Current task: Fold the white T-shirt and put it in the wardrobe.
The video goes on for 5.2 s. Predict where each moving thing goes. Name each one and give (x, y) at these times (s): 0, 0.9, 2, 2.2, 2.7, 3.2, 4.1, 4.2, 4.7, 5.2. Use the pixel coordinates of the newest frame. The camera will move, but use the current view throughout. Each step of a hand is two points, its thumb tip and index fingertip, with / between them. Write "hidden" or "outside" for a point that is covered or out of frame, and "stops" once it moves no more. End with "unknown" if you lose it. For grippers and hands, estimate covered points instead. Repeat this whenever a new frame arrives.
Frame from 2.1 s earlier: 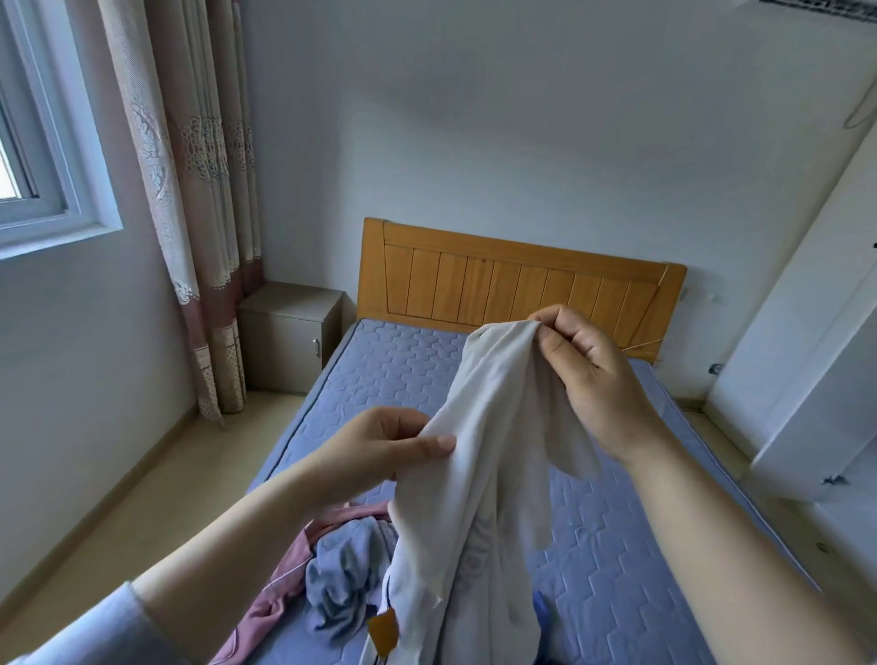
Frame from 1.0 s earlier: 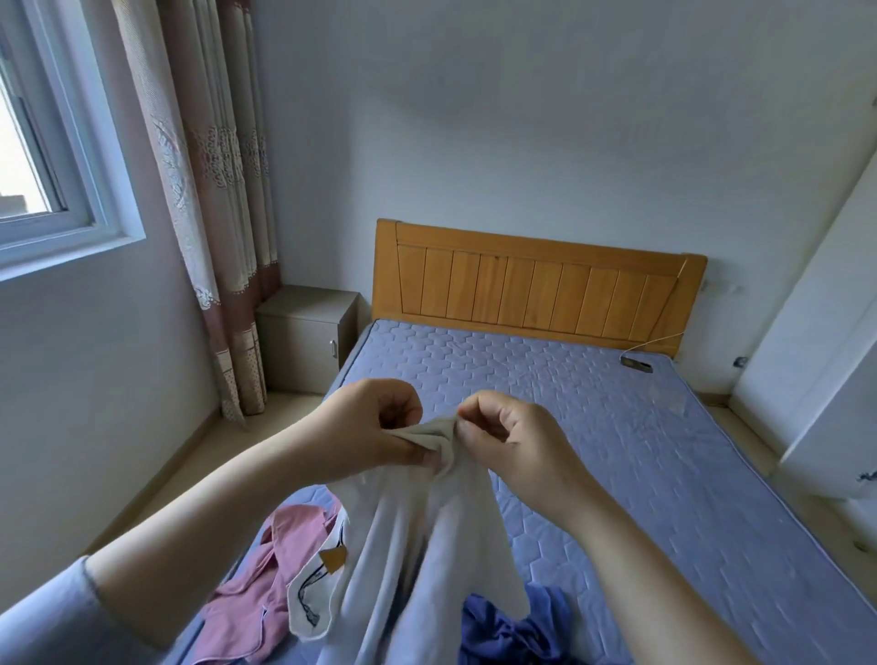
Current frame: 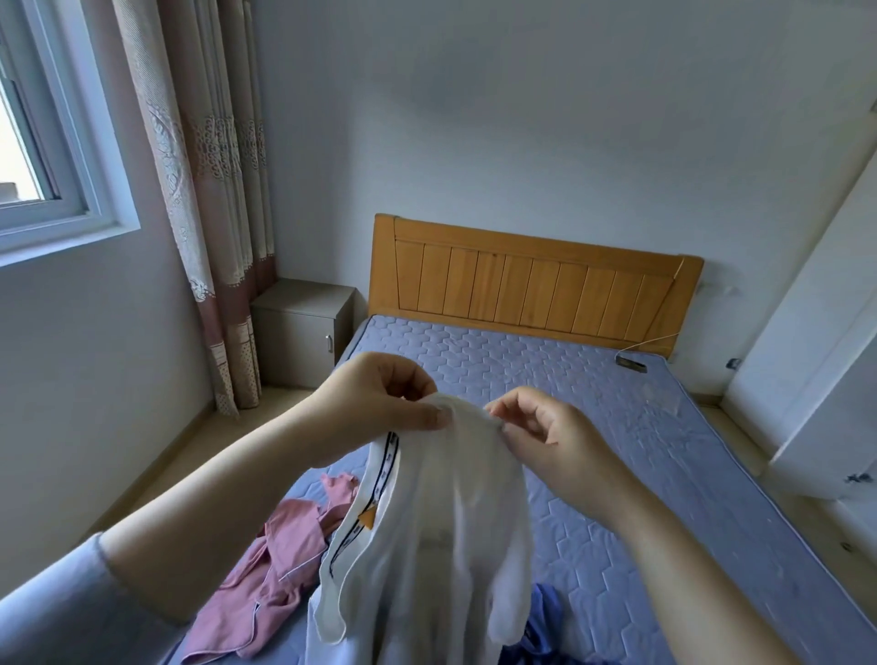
white T-shirt: (428, 562) (461, 569) (426, 567) (418, 578) (364, 621) outside hidden outside outside outside
left hand: (445, 421)/(438, 410) (393, 470)/(365, 492) (325, 396)/(294, 396) (316, 384)/(279, 387) (289, 383)/(255, 400) (146, 562)/(133, 584) outside outside (270, 584)/(219, 619) (310, 548)/(274, 571)
right hand: (494, 427)/(486, 424) (598, 311)/(581, 316) (600, 361)/(588, 374) (582, 374)/(592, 387) (623, 376)/(615, 408) (815, 588)/(797, 625) outside outside (501, 626)/(508, 659) (479, 574)/(482, 592)

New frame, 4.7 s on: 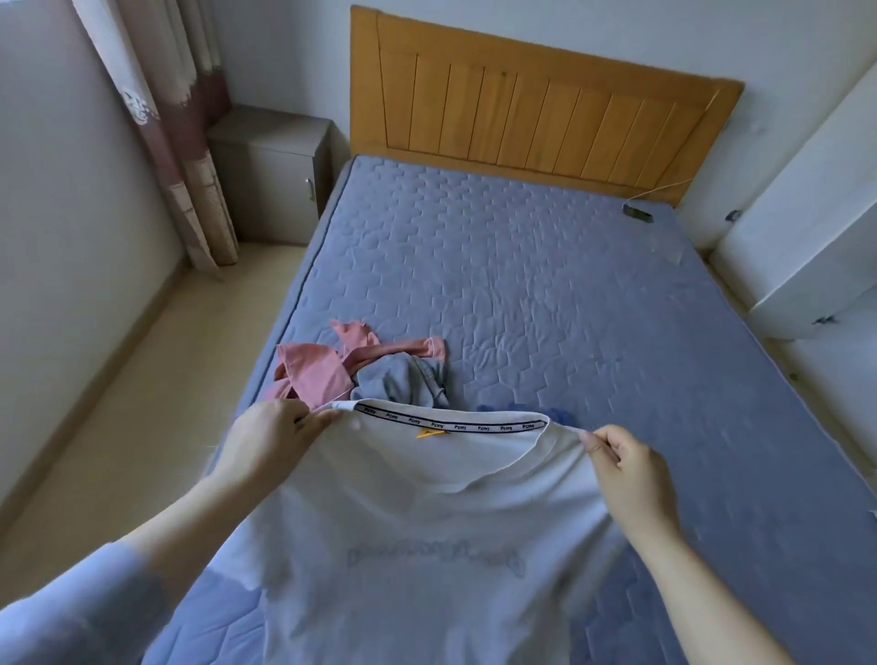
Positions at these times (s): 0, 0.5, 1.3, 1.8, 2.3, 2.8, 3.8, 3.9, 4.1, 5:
white T-shirt: (428, 565) (419, 490) (428, 472) (417, 468) (409, 459) (402, 456) (384, 470) (383, 471) (384, 473) (394, 472)
left hand: (334, 407)/(287, 440) (354, 379)/(322, 400) (374, 384)/(363, 397) (357, 412)/(351, 416) (350, 410)/(342, 414) (308, 439)/(297, 438) (270, 457)/(259, 461) (257, 451)/(257, 453) (258, 441)/(258, 452) (280, 485)/(263, 485)
right hand: (586, 434)/(597, 460) (532, 396)/(538, 411) (497, 390)/(502, 402) (439, 407)/(436, 392) (369, 400)/(365, 398) (374, 386)/(372, 388) (331, 432)/(333, 405) (332, 433)/(334, 404) (330, 441)/(332, 409) (333, 463)/(332, 453)

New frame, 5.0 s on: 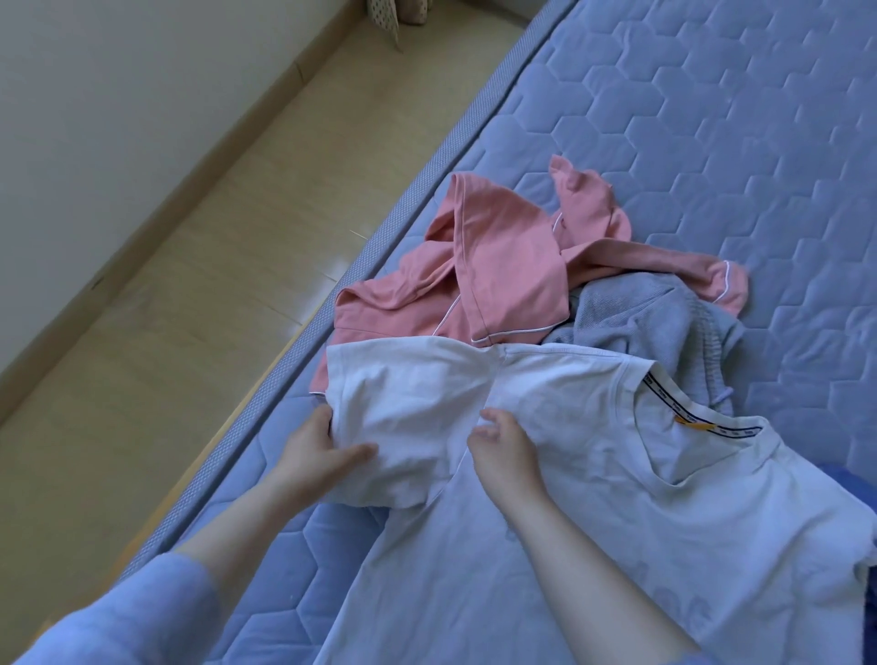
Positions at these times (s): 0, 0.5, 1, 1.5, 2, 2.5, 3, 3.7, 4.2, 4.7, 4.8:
white T-shirt: (589, 535) (627, 573) (601, 583) (601, 579) (589, 578) (590, 570) (600, 583) (590, 593) (596, 607) (627, 592) (627, 592)
left hand: (380, 441)/(356, 421) (473, 477)/(494, 413) (443, 491)/(437, 473) (420, 497)/(415, 506) (422, 518)/(409, 522) (420, 511)/(413, 520) (406, 534)/(395, 522) (376, 521)/(381, 527) (415, 531)/(424, 518) (675, 536)/(690, 538) (738, 533)/(746, 526)
right hand: (476, 440)/(478, 410) (521, 458)/(521, 437) (566, 477)/(570, 471) (611, 447)/(619, 471) (509, 387)/(524, 376) (521, 339)/(510, 351) (513, 556)/(524, 571) (477, 561)/(491, 583) (548, 600)/(552, 606) (849, 639)/(842, 635) outside/(873, 630)

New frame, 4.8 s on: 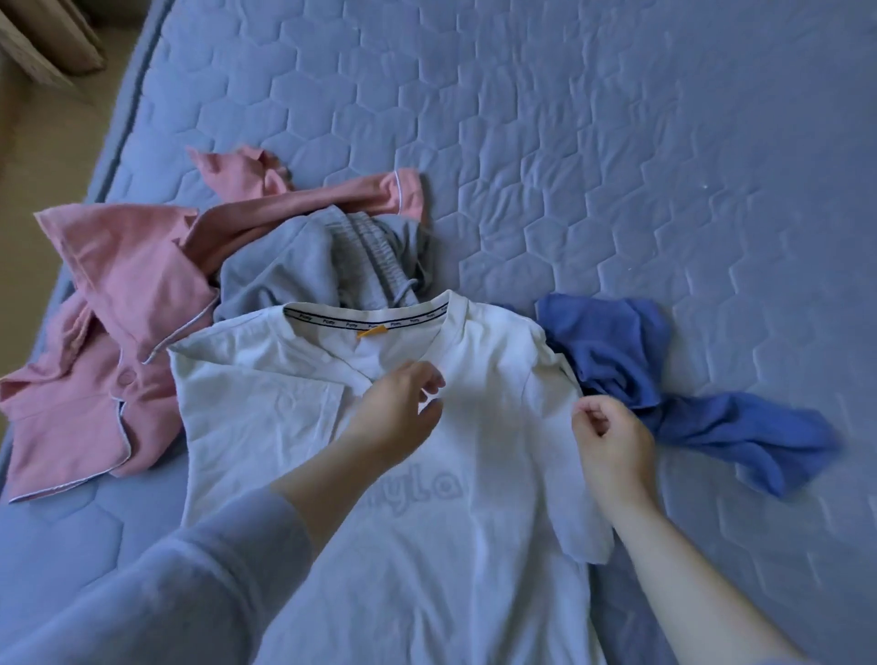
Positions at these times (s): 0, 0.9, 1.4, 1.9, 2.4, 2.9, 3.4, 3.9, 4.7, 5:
white T-shirt: (397, 494) (421, 472) (441, 472) (443, 473) (478, 494) (502, 485) (490, 520) (393, 540) (381, 504) (381, 504)
left hand: (436, 398)/(442, 389) (534, 304)/(532, 301) (542, 304)/(539, 303) (533, 299)/(528, 299) (680, 393)/(687, 359) (718, 362)/(705, 360) (680, 349)/(686, 353) (456, 385)/(475, 361) (344, 394)/(349, 366) (273, 402)/(277, 320)
right hand: (581, 415)/(572, 410) (589, 395)/(585, 401) (679, 348)/(683, 375) (689, 365)/(699, 386) (657, 476)/(663, 481) (689, 505)/(704, 540) (701, 530)/(727, 515) (508, 554)/(495, 536) (497, 422)/(488, 408) (465, 369)/(468, 335)

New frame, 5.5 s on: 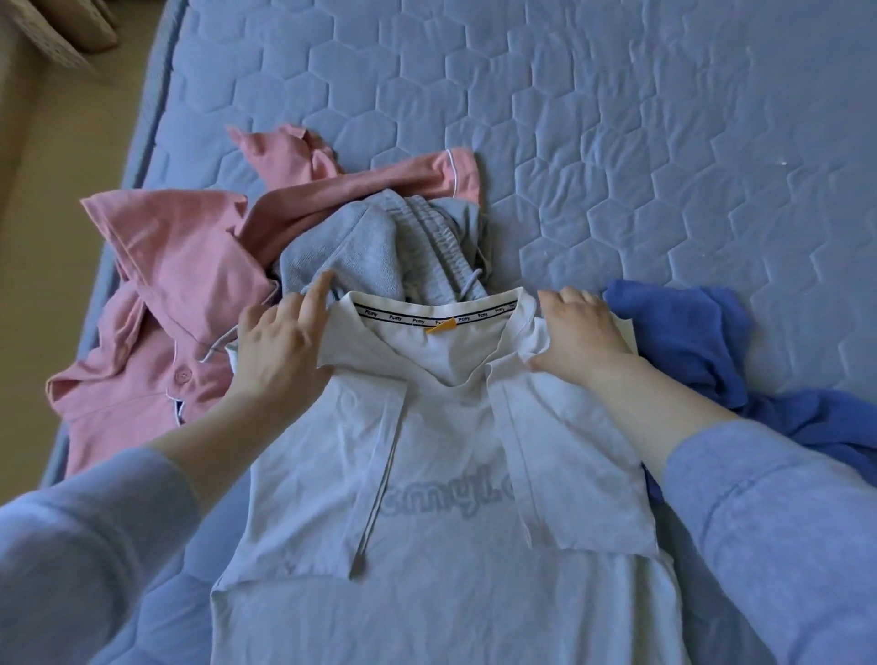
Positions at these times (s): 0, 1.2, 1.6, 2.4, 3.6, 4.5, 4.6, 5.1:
white T-shirt: (445, 500) outside outside outside outside (448, 624) (448, 624) (442, 610)
left hand: (329, 372)/(321, 274) (230, 590)/(246, 569) outside outside (367, 583)/(335, 571) outside/(310, 660) outside outside
right hand: (521, 357)/(543, 303) (648, 523)/(666, 545) outside outside (559, 575)/(581, 572) (522, 650)/(524, 584) outside/(523, 649) outside

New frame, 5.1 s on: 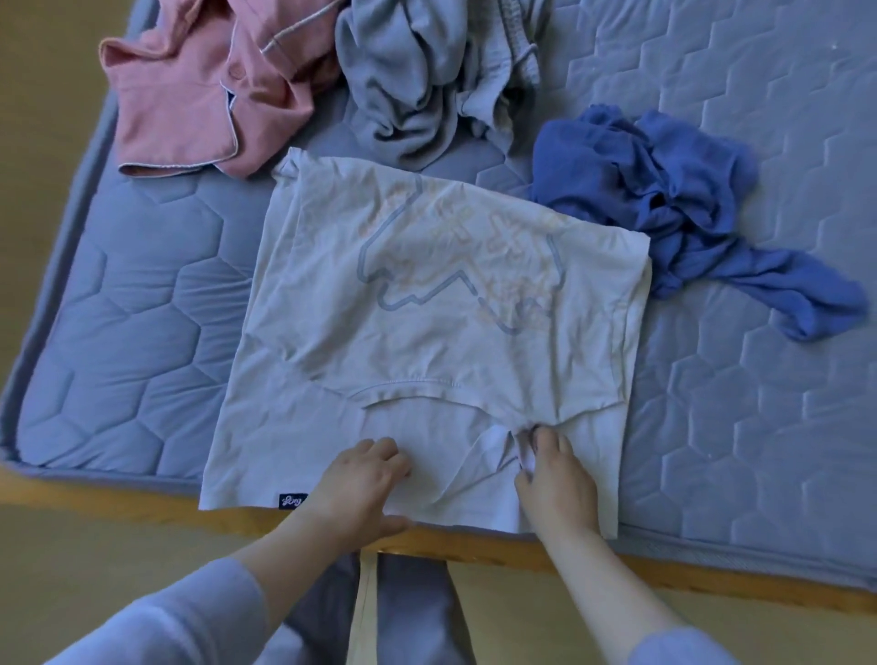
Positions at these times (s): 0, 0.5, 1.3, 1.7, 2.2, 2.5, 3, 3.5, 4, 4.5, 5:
white T-shirt: (432, 350) (435, 348) (438, 349) (439, 355) (438, 360) (432, 365) (433, 366) (433, 365) (442, 364) (453, 366) (453, 354)
left hand: (416, 512)/(408, 465) (408, 507)/(400, 495) (324, 316)/(313, 327) (311, 333)/(294, 338) (338, 374)/(338, 378) (356, 425)/(347, 425) (388, 474)/(366, 474) (372, 496)/(370, 499) (430, 390)/(430, 390) (462, 254)/(465, 213) (474, 244)/(470, 200)
right hand: (523, 461)/(532, 437) (571, 506)/(554, 496) (594, 368)/(579, 368) (587, 391)/(585, 393) (555, 414)/(544, 412) (536, 449)/(537, 451) (487, 489)/(499, 471) (536, 512)/(511, 492) (593, 405)/(594, 420) (624, 246)/(615, 272) (651, 262)/(675, 253)

